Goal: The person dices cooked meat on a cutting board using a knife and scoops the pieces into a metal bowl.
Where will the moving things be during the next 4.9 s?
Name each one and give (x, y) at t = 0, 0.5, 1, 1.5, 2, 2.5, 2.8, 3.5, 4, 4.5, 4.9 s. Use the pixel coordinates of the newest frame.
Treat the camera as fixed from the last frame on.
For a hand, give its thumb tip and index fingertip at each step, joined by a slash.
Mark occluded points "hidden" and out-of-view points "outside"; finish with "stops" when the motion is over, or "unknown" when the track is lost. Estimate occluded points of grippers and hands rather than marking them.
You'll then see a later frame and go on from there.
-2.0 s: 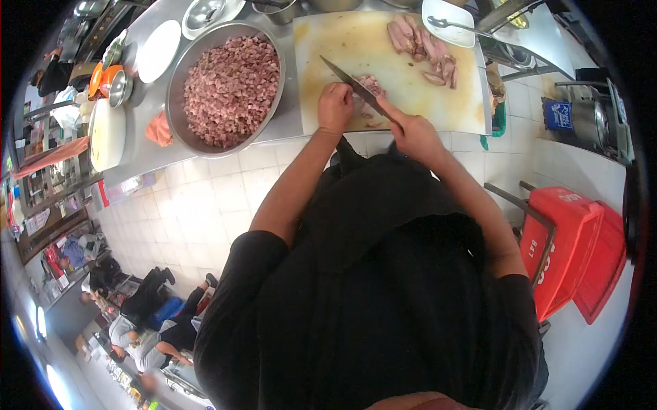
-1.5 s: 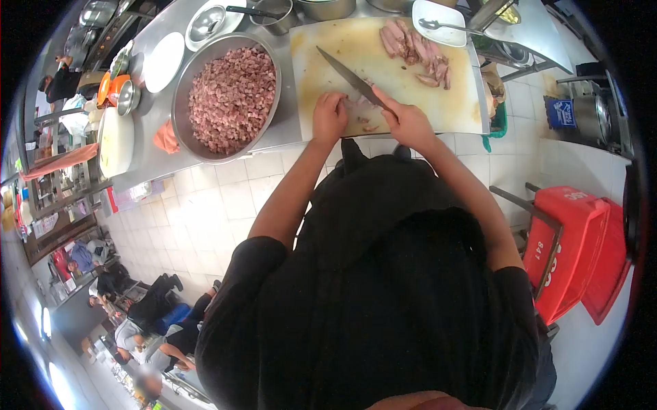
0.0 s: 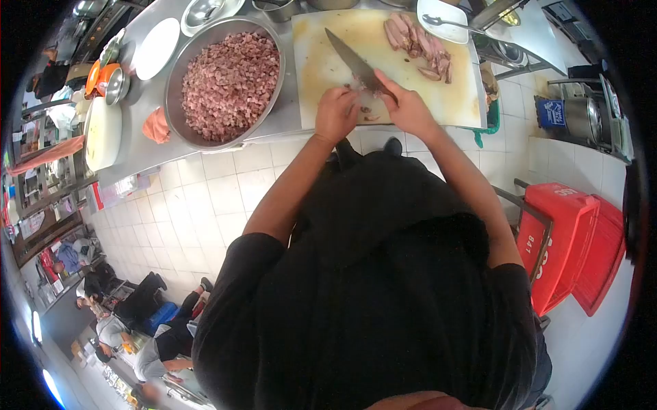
chef's knife: (362, 70) (378, 77) (356, 86) (348, 79) (348, 84) (343, 84) (381, 71) (393, 102) (354, 82) (250, 67) (368, 80)
bunch of diced meat: (359, 90) (361, 87) (364, 81) (361, 80) (362, 82) (362, 83) (362, 83) (370, 86) (346, 72) (204, 74) hidden
left hand: (360, 104)/(358, 98) (363, 110)/(363, 105) (353, 104)/(353, 98) (349, 102)/(353, 100) (339, 97)/(340, 95) (328, 94)/(324, 84) (342, 95)/(335, 81) (378, 82)/(371, 67) (356, 68)/(352, 58) (195, 69)/(193, 64) (217, 41)/(211, 33)
right hand: (385, 97)/(376, 70) (399, 110)/(396, 82) (382, 114)/(370, 88) (371, 103)/(359, 75) (369, 113)/(358, 84) (365, 118)/(358, 89) (396, 105)/(392, 75) (399, 136)/(406, 118) (357, 119)/(365, 96) (284, 99)/(279, 64) (383, 115)/(385, 90)

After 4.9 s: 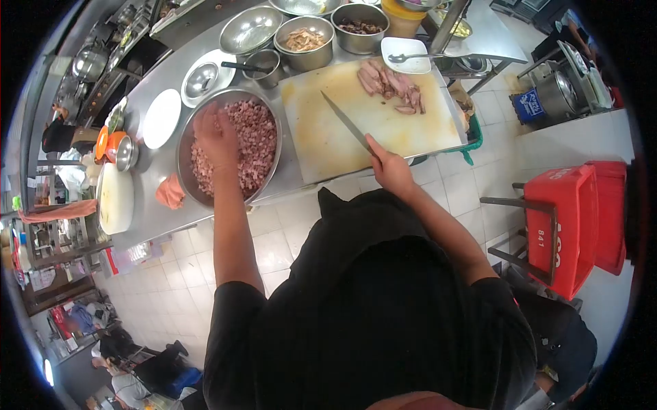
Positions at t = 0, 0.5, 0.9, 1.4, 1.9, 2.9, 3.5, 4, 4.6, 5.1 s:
chef's knife: (353, 129) (400, 128) (413, 132) (415, 131) (411, 134) (391, 125) (349, 117) (386, 122) (419, 137) (420, 127)
left hand: (222, 111)/(216, 104) (358, 81)/(356, 69) (369, 82)/(376, 75) (369, 80)/(374, 76) (364, 86)/(370, 80) (355, 101)/(354, 92) (288, 99)/(291, 92) (251, 117)/(251, 110) (359, 86)/(359, 80) (368, 94)/(357, 92)
right hand: (372, 157)/(369, 134) (418, 159)/(415, 135) (432, 159)/(428, 139) (434, 157)/(429, 136) (432, 156)/(425, 139) (417, 144)/(408, 133) (381, 136)/(363, 120) (414, 145)/(401, 129) (442, 165)/(434, 146) (443, 156)/(437, 139)

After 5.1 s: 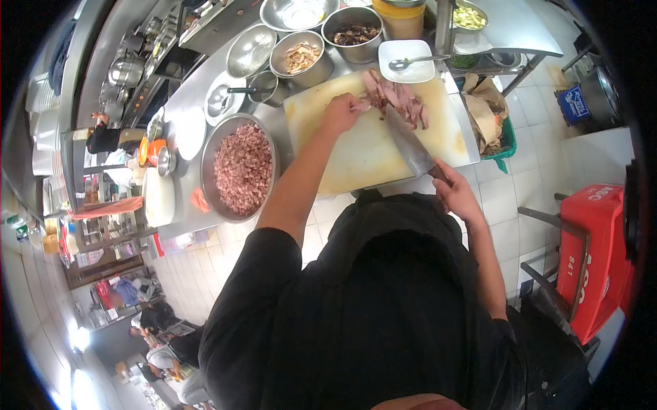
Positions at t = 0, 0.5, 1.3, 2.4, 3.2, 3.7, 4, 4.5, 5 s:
chef's knife: (412, 149) (388, 132) (357, 157) (341, 152) (338, 148) (345, 156) (337, 148) (360, 140) (385, 156)
piece of cooked meat: (359, 106) (361, 144) (355, 159) (352, 155) stops
left hand: (364, 110)/(354, 109) (355, 154)/(357, 147) (348, 163)/(348, 155) (348, 160)/(346, 156) (345, 160)/(343, 157) (344, 160)/(342, 158) (343, 156)/(342, 154) (345, 159)/(342, 156) (360, 152)/(351, 148)
right hand: (434, 183)/(433, 162) (413, 157)/(403, 134) (394, 183)/(377, 161) (378, 174)/(361, 155) (371, 171)/(354, 151) (380, 181)/(363, 160) (372, 171)/(354, 151) (389, 169)/(376, 145) (414, 184)/(402, 160)

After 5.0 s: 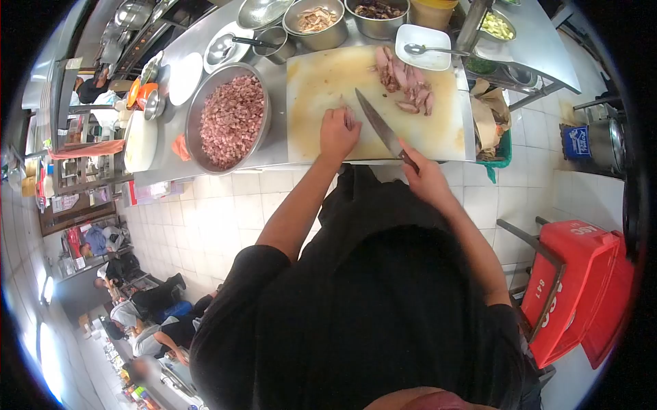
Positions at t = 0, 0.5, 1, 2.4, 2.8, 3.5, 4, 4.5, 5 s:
chef's knife: (383, 130) (377, 119) (359, 122) (340, 115) (341, 110) (339, 113) (344, 123) (341, 129) (339, 130)
left hand: (356, 123)/(348, 117) (350, 129)/(349, 121) (344, 129)/(348, 119) (345, 127)/(346, 119) (344, 125)/(344, 122) (343, 124)/(341, 120) (339, 125)/(338, 122) (336, 126)/(335, 125) (333, 129)/(331, 125)
right hand: (407, 165)/(400, 138) (403, 150)/(390, 127) (380, 157)/(374, 131) (361, 140)/(351, 116) (364, 139)/(356, 116) (363, 144)/(354, 119) (367, 155)/(358, 130) (369, 163)/(357, 136) (367, 164)/(357, 139)

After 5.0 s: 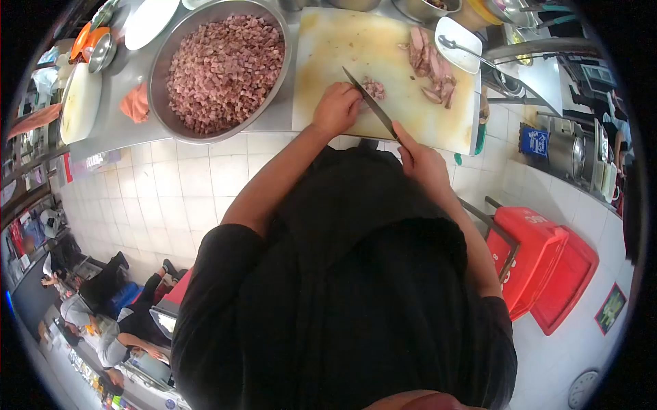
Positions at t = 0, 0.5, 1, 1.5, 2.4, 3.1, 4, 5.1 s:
chef's knife: (375, 107) (362, 88) (357, 89) (351, 92) (343, 93) (336, 93) (391, 52) (385, 117)
left hand: (358, 101)/(359, 97) (357, 100)/(357, 98) (351, 101)/(352, 99) (347, 102)/(348, 101) (319, 98)/(323, 90) (322, 107)/(318, 89) (336, 99)/(330, 74) (379, 99)/(374, 78)
right hand: (400, 150)/(395, 122) (384, 128)/(382, 99) (378, 124)/(373, 99) (375, 126)/(369, 101) (366, 130)/(361, 104) (358, 127)/(354, 99) (417, 80)/(406, 60) (394, 152)/(397, 135)

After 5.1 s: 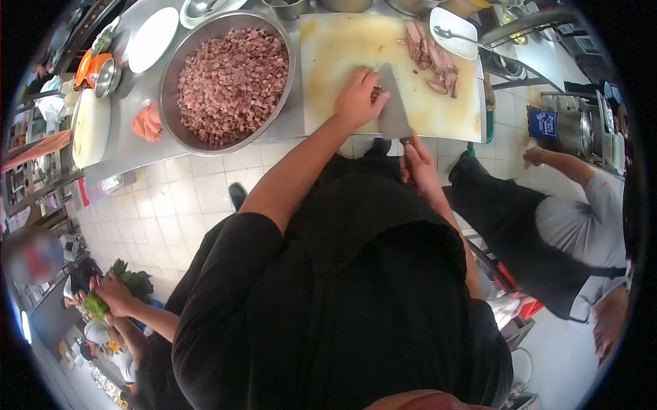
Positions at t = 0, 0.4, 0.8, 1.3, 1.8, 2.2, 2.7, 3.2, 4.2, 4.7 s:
chef's knife: (394, 113) (376, 110) (315, 87) (308, 60) (404, 95) (433, 108) (434, 109) (431, 110) (414, 107) (402, 100)
piece of cooked meat: (376, 94) (372, 89) (291, 71) hidden hidden hidden hidden hidden hidden hidden
piece of cooked meat: (414, 38) (414, 38) (414, 38) (414, 38) (414, 38) (414, 38) (407, 34) (389, 45) (374, 91) (379, 97)
left hand: (386, 96)/(378, 76) (381, 84)/(378, 76) (299, 50)/(293, 40) (184, 78)/(180, 72) (225, 46)/(222, 35) (390, 28)/(385, 13) (411, 32)/(400, 19) (388, 37)/(385, 36) (369, 89)/(363, 74) (371, 94)/(372, 89)
right hand: (407, 146)/(408, 129) (380, 139)/(385, 118) (336, 124)/(330, 94) (351, 109)/(346, 74) (415, 133)/(421, 109) (445, 146)/(450, 123) (447, 144)/(449, 123) (448, 143)/(447, 123) (437, 139)/(433, 113) (432, 127)/(419, 104)

